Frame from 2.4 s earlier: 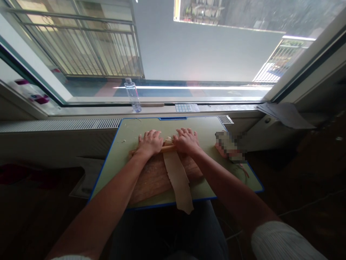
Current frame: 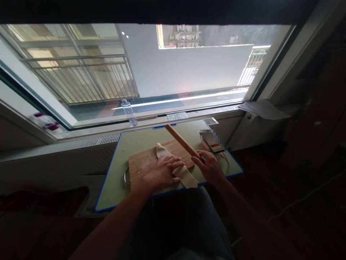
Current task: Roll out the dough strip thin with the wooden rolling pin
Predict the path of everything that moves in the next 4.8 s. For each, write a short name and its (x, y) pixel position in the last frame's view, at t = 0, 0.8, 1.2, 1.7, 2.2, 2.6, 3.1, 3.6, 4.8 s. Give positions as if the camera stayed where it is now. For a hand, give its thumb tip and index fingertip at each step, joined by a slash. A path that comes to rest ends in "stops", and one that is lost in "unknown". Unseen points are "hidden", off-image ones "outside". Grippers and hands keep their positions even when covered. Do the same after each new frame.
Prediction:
wooden rolling pin: (185, 145) (186, 147) (173, 151) (167, 155) (163, 163) (163, 166) (167, 172) stops
pale dough strip: (178, 167) (165, 156) (167, 152) (168, 152) (167, 156) stops
left hand: (181, 179)/(184, 164) (156, 165)/(155, 157) (165, 169)/(162, 162) (165, 173)/(165, 169) (155, 154)/(156, 149) (154, 158)/(153, 158) (155, 162)/(153, 167) (155, 163)/(158, 154) (156, 166)/(157, 157)
right hand: (193, 156)/(194, 156) (193, 159)/(195, 159) (182, 162)/(185, 162) (177, 164)/(180, 163) (172, 159)/(174, 156) (177, 159)/(176, 156) (174, 175)/(177, 172) (174, 166)/(173, 157) (176, 168)/(180, 159)

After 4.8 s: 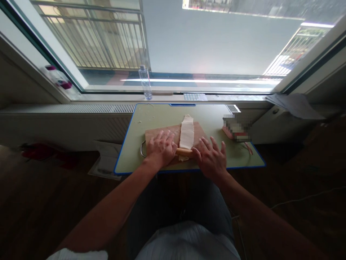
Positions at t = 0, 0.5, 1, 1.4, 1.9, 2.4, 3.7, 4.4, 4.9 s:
wooden rolling pin: (182, 152) (183, 155) (181, 148) (181, 144) (179, 142) (180, 141) (178, 141) stops
left hand: (173, 143)/(174, 135) (173, 147)/(173, 137) (175, 137)/(174, 130) (176, 133)/(175, 126) (176, 129)/(174, 123) (179, 128)/(175, 123) (171, 124)/(168, 122) (171, 126)/(169, 125) (171, 129)/(169, 125)
right hand: (195, 148)/(198, 140) (196, 153)/(199, 142) (195, 141)/(198, 134) (195, 138)/(196, 129) (194, 134)/(197, 124) (189, 130)/(196, 121) (192, 129)/(197, 121) (191, 131)/(198, 122) (192, 134)/(198, 125)

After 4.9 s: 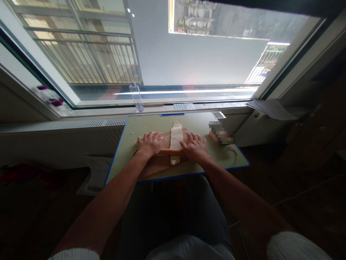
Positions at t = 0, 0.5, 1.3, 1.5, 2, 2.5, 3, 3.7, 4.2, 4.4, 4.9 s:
wooden rolling pin: (169, 152) (170, 148) (170, 152) (170, 150) (171, 146) (171, 151) (172, 147) (173, 145) (174, 150) (174, 150) (175, 141)
left hand: (161, 138)/(160, 134) (162, 131)/(160, 131) (162, 140)/(162, 136) (162, 136)/(162, 134) (161, 129)/(160, 130) (163, 138)/(161, 136) (167, 133)/(164, 132) (166, 130)/(164, 132) (169, 141)/(166, 136) (169, 141)/(168, 136) (170, 127)/(168, 127)

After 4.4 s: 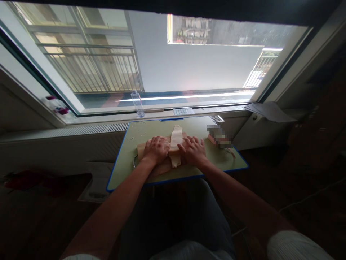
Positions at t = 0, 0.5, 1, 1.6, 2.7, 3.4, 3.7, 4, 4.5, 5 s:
wooden rolling pin: (173, 153) (174, 145) (175, 144) (173, 149) (173, 143) (173, 144) (174, 145) (174, 148) (174, 149) (174, 143)
left hand: (169, 144)/(168, 140) (169, 132)/(167, 131) (170, 129)/(168, 129) (169, 138)/(167, 135) (167, 128)/(165, 128) (167, 131)/(165, 129) (169, 134)/(167, 132) (169, 138)/(168, 136) (169, 141)/(168, 138) (168, 130)/(167, 129)
right hand: (179, 144)/(184, 137) (181, 133)/(186, 131) (180, 129)/(187, 126) (179, 141)/(184, 134) (177, 127)/(184, 126) (176, 128)/(184, 126) (176, 132)/(185, 128) (178, 138)/(184, 132) (179, 141)/(185, 134) (178, 130)/(185, 127)

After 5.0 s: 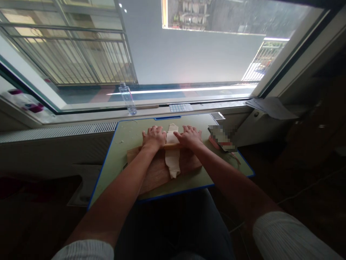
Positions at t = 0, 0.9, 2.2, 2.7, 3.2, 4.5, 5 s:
wooden rolling pin: (170, 147) (171, 144) (171, 150) (169, 142) (169, 142) (178, 146) (173, 148)
pale dough strip: (172, 151) (172, 151) (172, 151) (172, 151) (172, 151) (174, 150) (168, 159)
left hand: (164, 132)/(162, 130) (165, 127)/(162, 127) (165, 138)/(163, 134) (162, 123)/(160, 125) (162, 123)/(160, 124) (179, 172)/(179, 166) (154, 189)/(160, 184)
right hand: (175, 131)/(183, 127) (174, 127)/(181, 125) (176, 140)/(179, 135) (175, 124)/(181, 124) (174, 123)/(180, 123) (192, 156)/(192, 153) (187, 157)/(188, 153)

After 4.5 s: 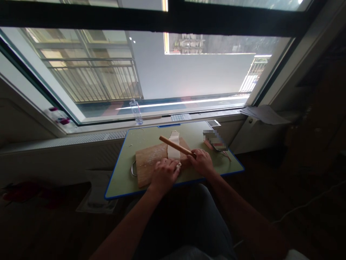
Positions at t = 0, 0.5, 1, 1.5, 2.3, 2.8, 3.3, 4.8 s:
wooden rolling pin: (178, 147) (173, 149) (168, 156) (168, 154) (168, 150) (169, 155) (168, 152) (170, 157)
pale dough strip: (174, 150) (169, 157) (166, 161) stops
left hand: (178, 168)/(179, 163) (157, 180)/(162, 177) (159, 145)/(158, 143) (163, 148)/(162, 143) (163, 141)/(163, 137) (163, 148)/(163, 143) (162, 145)/(163, 141) (164, 153)/(161, 147)
right hand: (189, 155)/(190, 153) (185, 156)/(186, 153) (176, 152)/(179, 150) (176, 147)/(175, 143) (171, 138)/(174, 132) (173, 146)/(176, 139) (172, 142)/(176, 136) (176, 150)/(179, 143)

